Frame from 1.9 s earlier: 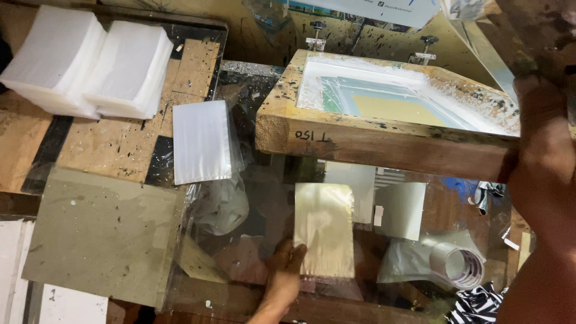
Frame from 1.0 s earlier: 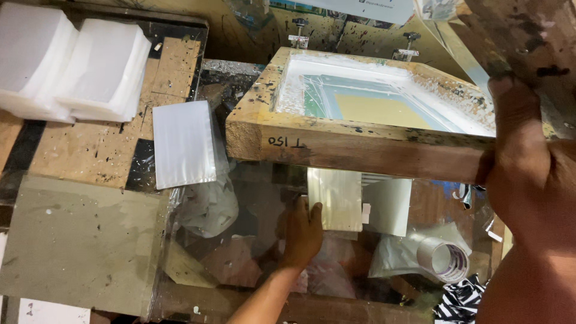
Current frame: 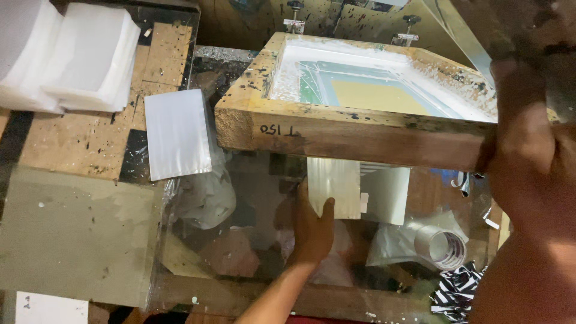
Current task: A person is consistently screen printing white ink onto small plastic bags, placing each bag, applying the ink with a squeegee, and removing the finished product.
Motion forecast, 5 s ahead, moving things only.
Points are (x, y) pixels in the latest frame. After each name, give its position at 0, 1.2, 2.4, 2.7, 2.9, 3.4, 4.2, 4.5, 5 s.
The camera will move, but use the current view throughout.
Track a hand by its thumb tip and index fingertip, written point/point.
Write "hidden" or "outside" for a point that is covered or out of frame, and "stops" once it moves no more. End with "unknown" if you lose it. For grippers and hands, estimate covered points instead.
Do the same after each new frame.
small clear plastic bag: (334, 182) (339, 175) (333, 199) (333, 199) (333, 199) (333, 199) hidden hidden hidden
wooden screen printing frame: (371, 95) (371, 90) (375, 94) (372, 104) (369, 113) (370, 124) (341, 152) (346, 158) (339, 150)
wooden-handled squeegee: (513, 38) (508, 31) (512, 38) (496, 55) (484, 73) (464, 108) (365, 153) (353, 70) (341, 157)
left hand: (331, 205)/(310, 183) (335, 234)/(320, 169) (320, 228)/(301, 170) (321, 226)/(305, 172) (321, 224)/(308, 177) (319, 224)/(298, 188) (302, 280)/(286, 262) (305, 274)/(287, 253) (299, 272)/(287, 263)
right hand: (513, 66)/(523, 81) (511, 48)/outside (510, 61)/(537, 14) (492, 99)/(550, 44) (481, 118)/(534, 73) (465, 139)/(518, 115) (380, 172)/(376, 149) (354, 88)/(349, 70) (343, 169)/(339, 156)

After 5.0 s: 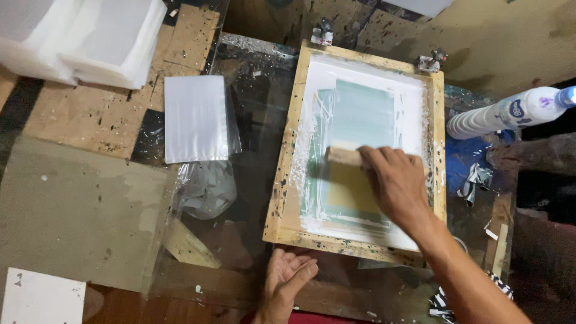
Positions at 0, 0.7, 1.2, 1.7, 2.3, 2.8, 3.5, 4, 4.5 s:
wooden-handled squeegee: (364, 160) (365, 223) (349, 190) (357, 183) (352, 217) (351, 160) (350, 202) (350, 175) (361, 137)
left hand: (312, 270)/(299, 261) (302, 251)/(299, 246) (303, 251)/(299, 242) (303, 252)/(300, 240) (302, 251)/(299, 246) (302, 251)/(299, 240) (302, 250)/(300, 248) (301, 250)/(299, 242) (301, 250)/(299, 243)
right hand: (366, 171)/(362, 159) (372, 241)/(362, 208) (356, 200)/(344, 176) (364, 202)/(357, 167) (359, 244)/(348, 198) (354, 177)/(348, 145) (362, 225)/(345, 187) (355, 189)/(346, 163) (363, 160)/(358, 123)

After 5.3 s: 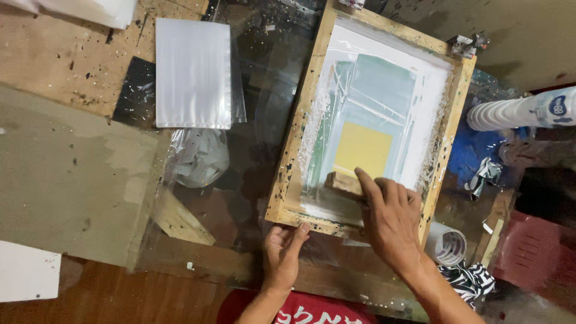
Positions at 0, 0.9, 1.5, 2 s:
wooden screen printing frame: (373, 124) (375, 129) (466, 102) (508, 47)
wooden-handled squeegee: (363, 191) (385, 94) outside outside
left hand: (306, 232)/(303, 229) (308, 234)/(302, 220) (375, 206)/(372, 200) (358, 116)/(358, 109)
right hand: (367, 208)/(360, 175) (386, 121)/(384, 79) (559, 173)/outside outside

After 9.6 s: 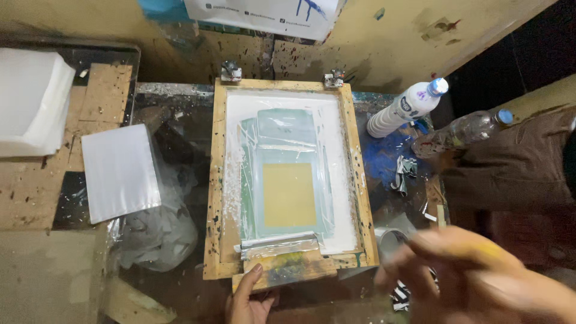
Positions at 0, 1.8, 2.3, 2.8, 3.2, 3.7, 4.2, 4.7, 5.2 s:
wooden screen printing frame: (288, 178) (308, 184) (308, 183) (303, 180) (298, 176) (288, 174) stops
wooden-handled squeegee: (284, 264) (300, 136) (306, 112) (300, 133) (290, 129) (298, 243) (291, 184) (294, 199) (291, 224)
left hand: (263, 276)/(262, 275) (299, 301)/(282, 278) (263, 286)/(294, 278) unknown
right hand: (478, 317)/(416, 290) (312, 144)/(308, 129) (319, 126)/(315, 112) (315, 143)/(312, 128) (305, 141)/(302, 126) (319, 256)/(309, 235) (304, 192)/(300, 182) (302, 213)/(299, 188) (308, 243)/(285, 214)

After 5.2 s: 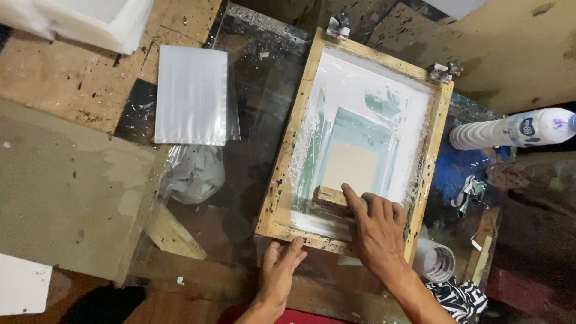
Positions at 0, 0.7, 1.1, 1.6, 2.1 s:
wooden-handled squeegee: (349, 204) (374, 116) (353, 203) (363, 147) (388, 157)
left hand: (299, 247)/(298, 244) (298, 247)/(300, 244) (299, 247)/(301, 247) (300, 248)/(301, 243) (305, 255)/(295, 267)
right hand: (361, 228)/(348, 193) (374, 145)/(376, 106) (364, 218)/(350, 190) (364, 169)/(363, 136) (392, 177)/(402, 141)

